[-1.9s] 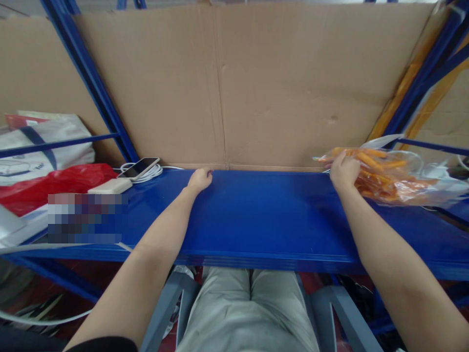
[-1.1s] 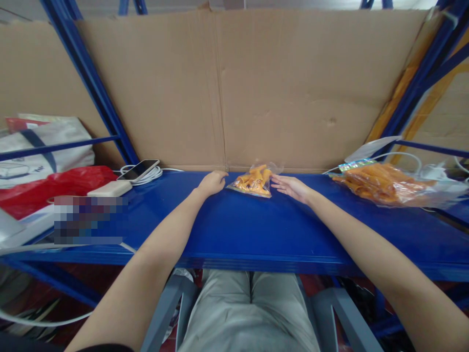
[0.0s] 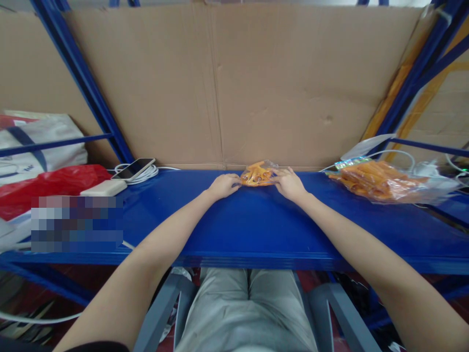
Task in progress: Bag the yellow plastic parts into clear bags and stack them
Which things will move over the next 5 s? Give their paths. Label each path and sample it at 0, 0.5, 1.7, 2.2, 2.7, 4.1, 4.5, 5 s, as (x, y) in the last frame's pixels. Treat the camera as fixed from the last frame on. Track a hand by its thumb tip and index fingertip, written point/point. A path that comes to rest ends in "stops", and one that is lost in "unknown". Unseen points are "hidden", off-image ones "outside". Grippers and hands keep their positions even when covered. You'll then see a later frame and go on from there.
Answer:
clear plastic bag with colorful header: (259, 174) (259, 173) (263, 171) (261, 171) (261, 174) (262, 165) (263, 163) (270, 151)
bunch of yellow plastic parts: (257, 175) (259, 174) (259, 175) (258, 174) (258, 177) (261, 171) (264, 170) (265, 180)
left hand: (239, 185)/(243, 185) (249, 181)/(250, 172) (247, 174)/(247, 170) (245, 170)/(246, 170) (247, 176)/(248, 175) (247, 165)/(247, 166) (248, 158)/(251, 156) (244, 162)/(248, 155)
right hand: (274, 181)/(266, 182) (280, 167)/(276, 169) (276, 166)/(273, 169) (276, 165)/(270, 168) (269, 175)/(268, 174) (274, 158)/(274, 160) (284, 149)/(279, 148) (288, 147)/(280, 142)

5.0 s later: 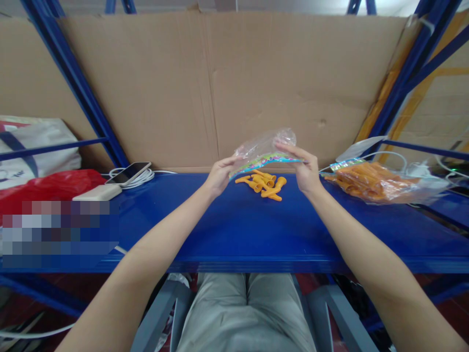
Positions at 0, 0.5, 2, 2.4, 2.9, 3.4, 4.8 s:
clear plastic bag with colorful header: (265, 154) (252, 170) (257, 179) (257, 178) (260, 179) (254, 180) (258, 155)
left hand: (240, 166)/(244, 158) (236, 164)/(235, 167) (234, 167)/(239, 175) (236, 166)/(239, 176) (243, 171)/(239, 170) (236, 160)/(235, 169) (245, 176)/(243, 182)
right hand: (283, 151)/(275, 145) (268, 179)/(269, 187) (274, 168)/(276, 168) (274, 169)/(283, 165) (275, 168)/(282, 164) (270, 166)/(275, 171) (283, 165)/(279, 169)

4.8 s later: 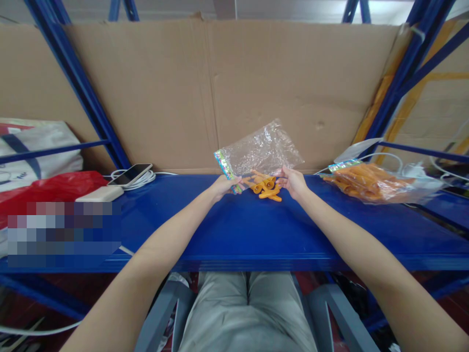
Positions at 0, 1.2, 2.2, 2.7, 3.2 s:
clear plastic bag with colorful header: (258, 156) (268, 169) (211, 162) (184, 172) (161, 181)
left hand: (245, 177)/(243, 183) (259, 201)/(268, 185) (217, 186)/(226, 183) unknown
right hand: (282, 166)/(279, 171) (291, 165)/(287, 162) (281, 173)/(279, 173) (267, 187)/(269, 186) (265, 197)/(265, 193)

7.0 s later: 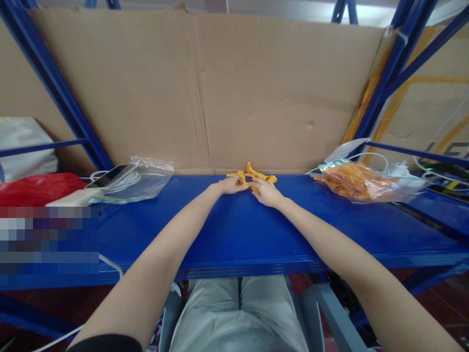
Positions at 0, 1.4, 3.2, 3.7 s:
clear plastic bag with colorful header: (359, 180) hidden (252, 147) (236, 138)
left hand: (249, 188)/(243, 183) (240, 183)/(242, 176) (239, 125)/(242, 126) (208, 110)/(211, 115)

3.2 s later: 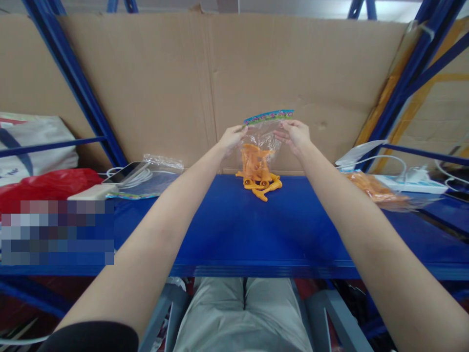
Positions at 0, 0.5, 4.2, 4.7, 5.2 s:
clear plastic bag with colorful header: (262, 147) (247, 138) (143, 179) stops
clear plastic bag with colorful header: (374, 188) (374, 188) (358, 183) (267, 141) (250, 150)
left hand: (249, 125)/(252, 126) (220, 110)/(222, 114) (252, 174)/(262, 172) (254, 141)/(254, 142) (237, 136)/(236, 135)
right hand: (278, 121)/(280, 123) (260, 110)/(260, 114) (343, 159)/(342, 159) (286, 128)/(281, 129) (266, 144)/(263, 141)

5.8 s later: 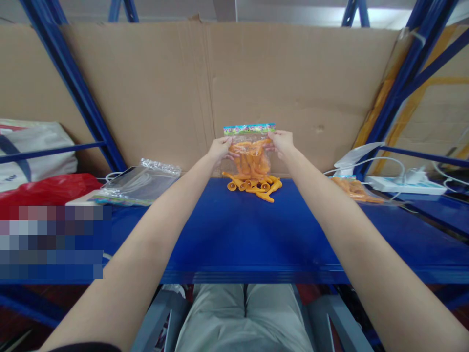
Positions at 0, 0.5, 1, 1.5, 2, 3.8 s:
clear plastic bag with colorful header: (251, 154) (249, 150) (241, 139) (231, 130) (234, 150) (142, 182)
yellow hammer-shaped plastic part: hidden hidden hidden (223, 197) (223, 197) (235, 197)
left hand: (234, 135)/(237, 136) (231, 126)/(236, 126) (219, 117)/(224, 115) (207, 109)/(214, 111) (212, 128)/(217, 129) (175, 189)/(169, 180)
right hand: (268, 131)/(268, 132) (262, 115)/(260, 119) (253, 126)/(260, 113) (245, 184)/(245, 180) (236, 183)/(236, 184) (243, 197)/(242, 191)

